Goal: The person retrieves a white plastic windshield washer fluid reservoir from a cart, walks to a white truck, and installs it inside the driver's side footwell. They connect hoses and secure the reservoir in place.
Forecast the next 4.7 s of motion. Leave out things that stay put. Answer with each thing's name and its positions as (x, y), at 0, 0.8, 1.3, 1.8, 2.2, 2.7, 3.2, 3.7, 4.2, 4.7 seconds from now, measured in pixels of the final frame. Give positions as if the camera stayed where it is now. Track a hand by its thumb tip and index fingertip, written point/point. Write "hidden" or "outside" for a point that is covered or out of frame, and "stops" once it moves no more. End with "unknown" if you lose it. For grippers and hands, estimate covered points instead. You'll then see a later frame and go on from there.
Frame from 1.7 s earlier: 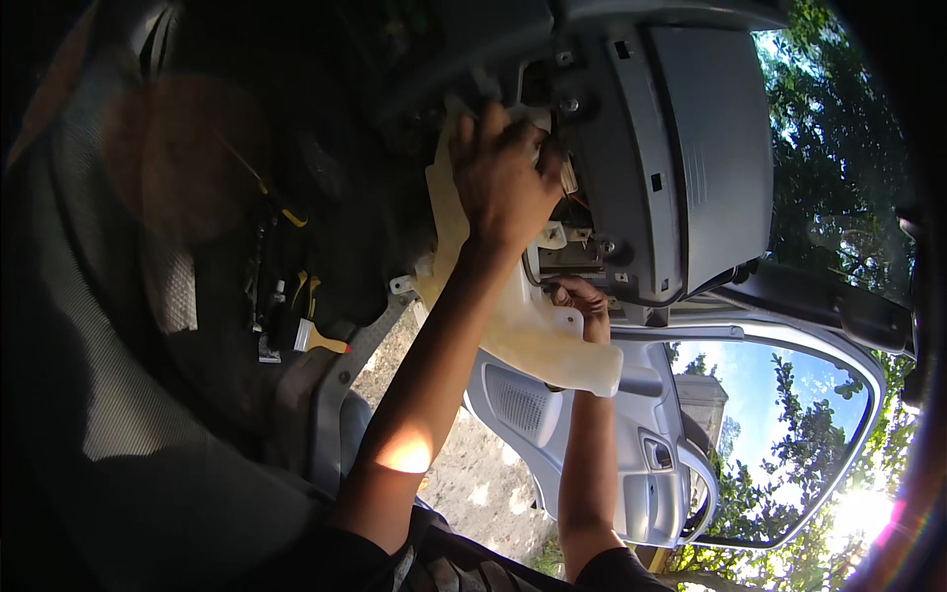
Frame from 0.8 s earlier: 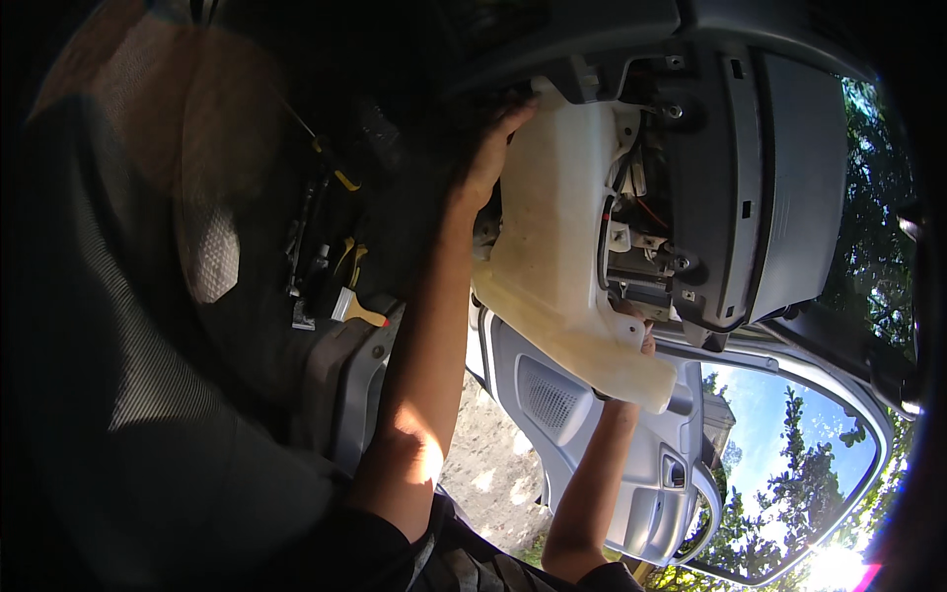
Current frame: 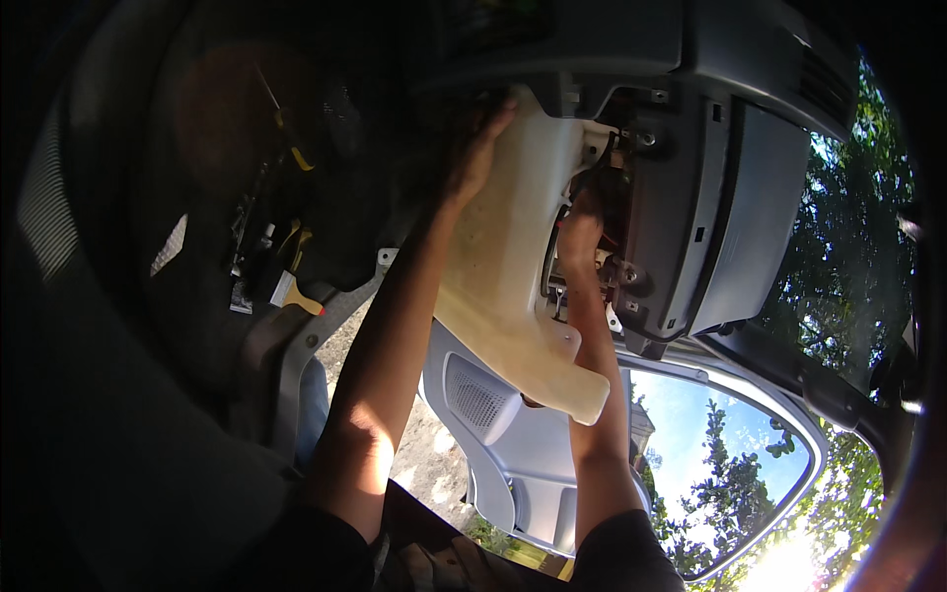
white plastic washer fluid reservoir: (500, 259) (498, 262) (497, 261) (494, 252) (490, 257) (506, 250) (500, 256) (494, 246) (467, 231) (447, 222)
left hand: (510, 101)/(507, 97) (510, 100)/(509, 105) (505, 101)/(507, 106) (484, 108)/(484, 95) (435, 104)/(445, 109) (405, 98)/(407, 90) (408, 102)/(412, 97) (392, 120)/(400, 99) (384, 116)/(390, 96) (441, 112)/(432, 93)
right hand: (570, 205)/(567, 184) (570, 171)/(583, 154) (575, 221)/(583, 193) (503, 355)/(516, 336) (421, 320)/(444, 308) (437, 293)/(459, 282) (437, 286)/(461, 276) (445, 276)/(462, 267) (433, 266)/(440, 262) (426, 251)/(445, 241)

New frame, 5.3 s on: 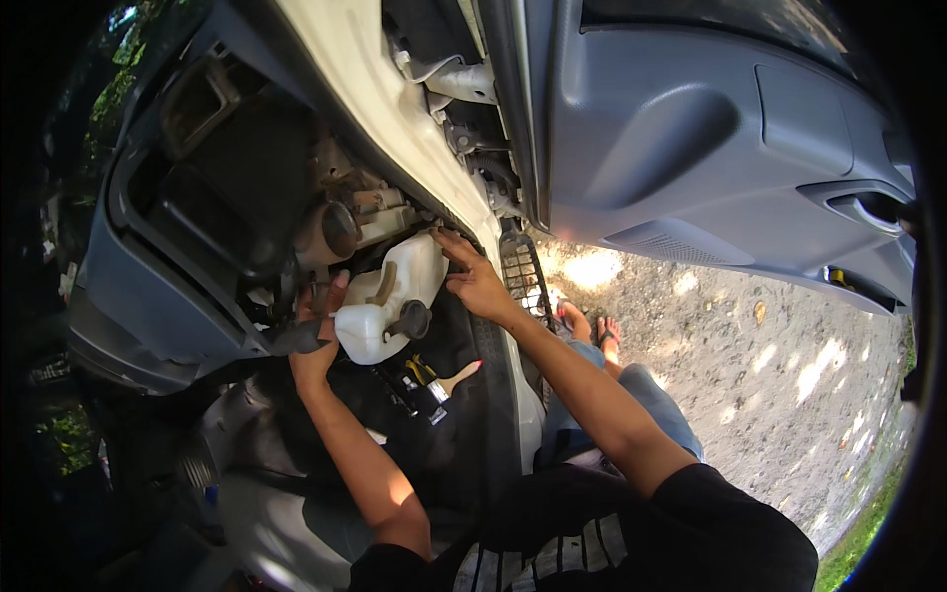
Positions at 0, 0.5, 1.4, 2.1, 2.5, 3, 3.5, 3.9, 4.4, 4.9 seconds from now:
white plastic washer fluid reservoir: (388, 289) (384, 310) (397, 313) (402, 309) (399, 307) (395, 313) (392, 316) (401, 311) stops
left hand: (345, 280)/(326, 281) (341, 280)/(321, 280) (354, 302)/(338, 281) (364, 289)/(339, 269) (365, 289)/(342, 273) (366, 288)/(347, 275) (361, 282)/(351, 287) (372, 287)/(348, 272) (366, 286)/(348, 278) (365, 288)/(341, 274)
right hand: (452, 284)/(435, 230) (459, 252)/(462, 240) (462, 233)/(465, 240) (445, 228)/(447, 224) unknown

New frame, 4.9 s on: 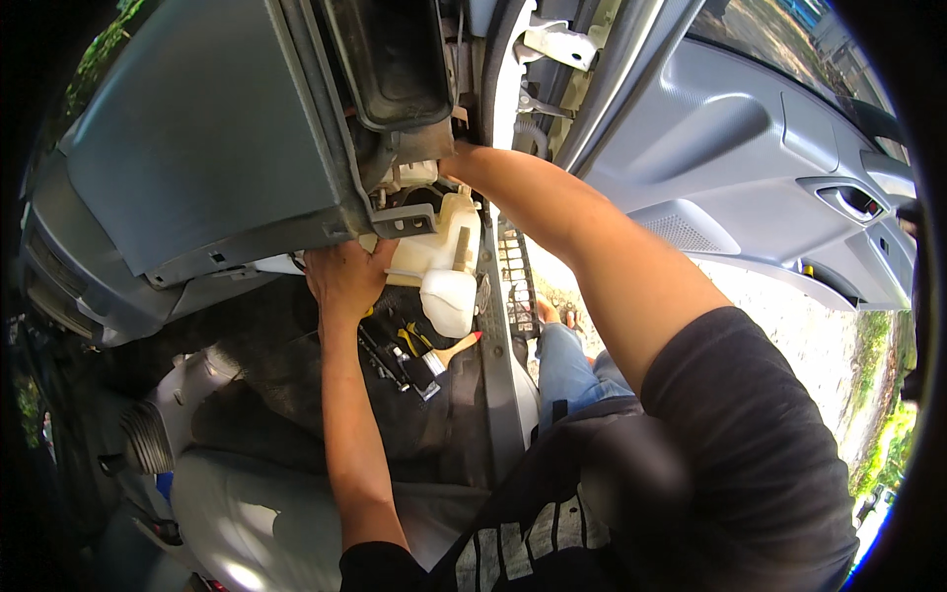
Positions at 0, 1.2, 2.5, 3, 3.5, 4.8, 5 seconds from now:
white plastic washer fluid reservoir: (429, 258) (428, 254) (430, 254) (429, 256) (429, 260) (391, 265) (394, 265)
left hand: (392, 230)/(364, 213) (391, 227)/(365, 212) (391, 226)/(367, 212) (394, 225)/(368, 212) (387, 223)/(366, 214) (346, 277)/(338, 273) (352, 277)/(344, 274)

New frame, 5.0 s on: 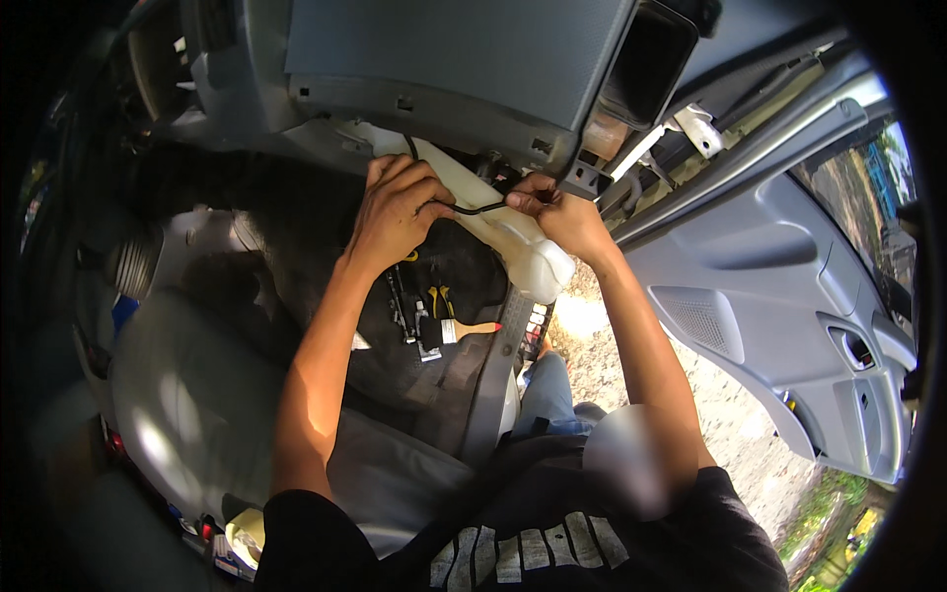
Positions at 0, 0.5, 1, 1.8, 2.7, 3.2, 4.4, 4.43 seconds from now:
black rubber hose: (471, 210) (483, 210) (467, 199) (467, 197) (493, 193) (475, 199) (467, 218) (468, 219)
left hand: (448, 210)/(444, 202) (458, 208)/(453, 200) (417, 130)/(405, 130) (427, 137)/(417, 137) (393, 202)/(378, 194) (425, 205)/(421, 190) (449, 269)/(428, 249) (457, 280)/(446, 267)
right hand: (509, 200)/(512, 197) (522, 197)/(528, 202) (521, 184)/(527, 179) (529, 177)/(542, 179) (560, 231)/(562, 228) (549, 232)/(549, 224) stops

